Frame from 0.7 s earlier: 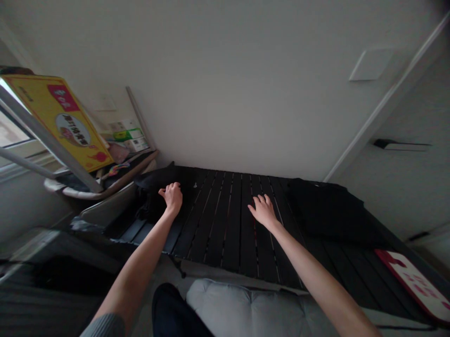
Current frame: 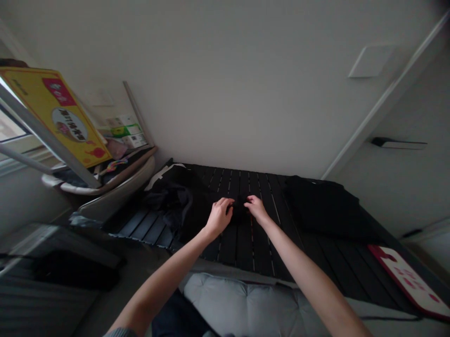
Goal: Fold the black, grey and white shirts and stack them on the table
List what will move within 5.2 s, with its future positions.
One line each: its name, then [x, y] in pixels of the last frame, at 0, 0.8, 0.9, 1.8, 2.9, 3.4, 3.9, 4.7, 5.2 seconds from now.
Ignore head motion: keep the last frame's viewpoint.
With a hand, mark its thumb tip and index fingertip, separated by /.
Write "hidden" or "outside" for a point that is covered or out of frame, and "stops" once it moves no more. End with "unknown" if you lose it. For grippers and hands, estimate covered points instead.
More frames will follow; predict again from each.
black shirt: [186, 202] [205, 205] [210, 207] [210, 212] [245, 229] [254, 211] [253, 197] [259, 197] [252, 202]
left hand: [230, 209]/[235, 203] [236, 224]/[241, 209] [245, 243]/[257, 230] [206, 210]/[193, 210] [216, 205]/[219, 198] [224, 186]/[228, 181] [199, 182]/[199, 177] [257, 211]/[254, 197] [211, 208]/[217, 207]
right hand: [244, 201]/[245, 200] [263, 198]/[264, 198] [266, 198]/[267, 195] [228, 194]/[227, 193] [248, 214]/[245, 204] [273, 180]/[271, 179] [306, 178]/[309, 176] [273, 205]/[273, 205] [283, 228]/[274, 221]

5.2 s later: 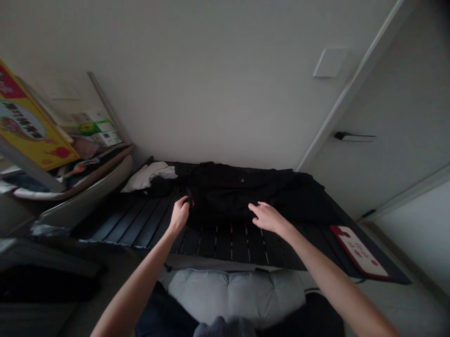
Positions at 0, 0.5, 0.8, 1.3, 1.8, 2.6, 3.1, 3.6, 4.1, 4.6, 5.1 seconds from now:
black shirt: [229, 197] [226, 215] [228, 225] [228, 223] [228, 220] [230, 219] [232, 226] [241, 227] [239, 227] [244, 229] [249, 225]
left hand: [188, 205]/[195, 204] [189, 224]/[178, 226] [202, 204]/[200, 200] [205, 196]/[202, 188] [216, 179]/[217, 164] [191, 216]/[191, 214] [184, 233]/[178, 230] [205, 241]/[208, 229] [198, 263]/[197, 242] [197, 260]/[198, 247] [217, 250]/[212, 239]
right hand: [257, 218]/[250, 213] [247, 272]/[245, 267] [232, 227]/[231, 229] [230, 211]/[228, 213] [225, 171]/[222, 177] [234, 163]/[234, 162] unknown

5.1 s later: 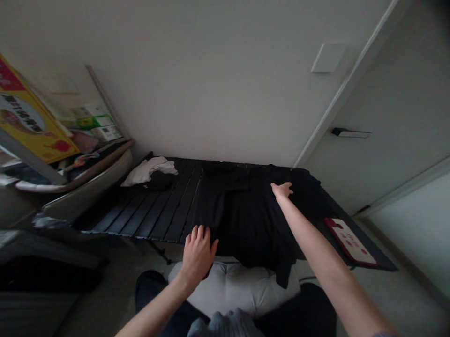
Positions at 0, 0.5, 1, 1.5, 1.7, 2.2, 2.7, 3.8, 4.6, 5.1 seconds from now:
black shirt: [246, 217] [244, 217] [232, 224] [228, 221] [229, 222] [228, 219] [228, 219] [224, 218] [225, 232] [225, 204]
left hand: [214, 239]/[210, 229] [216, 234]/[211, 218] [215, 236]/[212, 220] [218, 194]/[220, 192] [231, 189]/[232, 185] [215, 171]/[210, 164] [219, 185]/[217, 175] [194, 250]/[206, 239] [195, 253]/[208, 242] [197, 211]/[200, 218]
right hand: [272, 185]/[286, 183] [252, 175]/[249, 161] [220, 193]/[210, 187] [235, 194]/[233, 189] [232, 199]/[231, 191] [232, 205]/[231, 194] [251, 229]/[251, 219] [256, 264]/[233, 251] [257, 263]/[236, 252] [249, 212]/[244, 211]

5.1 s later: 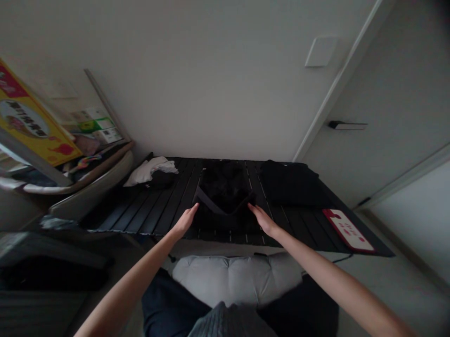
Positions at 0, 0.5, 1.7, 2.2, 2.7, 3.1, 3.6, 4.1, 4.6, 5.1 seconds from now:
black shirt: [225, 198] [225, 187] [224, 181] [225, 180] [236, 176] [282, 162] [295, 170] [282, 172] stops
left hand: [198, 206]/[201, 213] [204, 187]/[201, 182] [214, 170]/[212, 165] [212, 172]/[209, 168] [223, 174]/[224, 163] [265, 168]/[265, 150] [230, 177]/[228, 165] [186, 177]/[184, 169] [146, 175]/[149, 174] [160, 165]/[164, 163]
right hand: [248, 205]/[244, 205] [248, 180]/[245, 181] [230, 168]/[234, 163] [238, 172]/[240, 166] [244, 168]/[242, 160] [292, 153]/[290, 148] [268, 166]/[269, 159] [247, 173]/[247, 165] [236, 186]/[235, 177] [227, 185]/[226, 178]

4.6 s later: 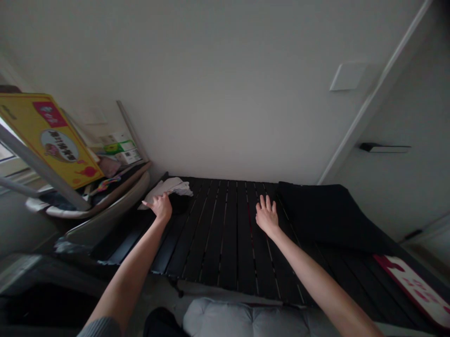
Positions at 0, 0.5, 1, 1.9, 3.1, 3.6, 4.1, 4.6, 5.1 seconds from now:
light grey shirt: [163, 190] [162, 199] [221, 199] [239, 212] [250, 208] [241, 210] [246, 225] [251, 233] [248, 210]
left hand: [164, 199]/[166, 197] [179, 190]/[183, 188] [203, 169]/[203, 167] [263, 219]/[257, 205] [234, 198]/[231, 187] [200, 198]/[205, 197] [215, 248]/[213, 239] [223, 198]/[220, 199] [220, 175]/[219, 177]
right hand: [260, 214]/[258, 204] [249, 213]/[248, 205] [237, 209]/[241, 189] [256, 185]/[259, 188] [285, 198]/[280, 196] [282, 216]/[281, 211] unknown

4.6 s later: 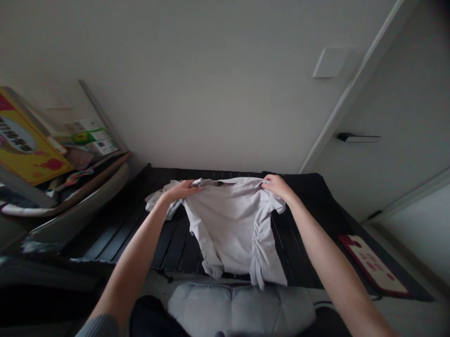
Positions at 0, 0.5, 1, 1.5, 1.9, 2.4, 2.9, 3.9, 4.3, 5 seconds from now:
light grey shirt: [232, 223] [231, 199] [231, 200] [230, 199] [229, 195] [231, 205] [233, 223] stops
left hand: [201, 190]/[200, 191] [202, 167]/[201, 169] [219, 188]/[217, 184] [212, 191]/[211, 186] [222, 211]/[212, 208] [195, 203]/[197, 207] [196, 243]/[192, 234] [190, 194]/[186, 196] [191, 191]/[178, 179] [191, 189]/[183, 172]
right hand: [262, 185]/[261, 186] [260, 171]/[260, 168] [241, 188]/[241, 185] [248, 190]/[249, 183] [241, 213]/[248, 203] [276, 211]/[279, 208] [285, 241]/[282, 237] [254, 225]/[253, 222] [265, 192]/[269, 187] [267, 178]/[266, 176]

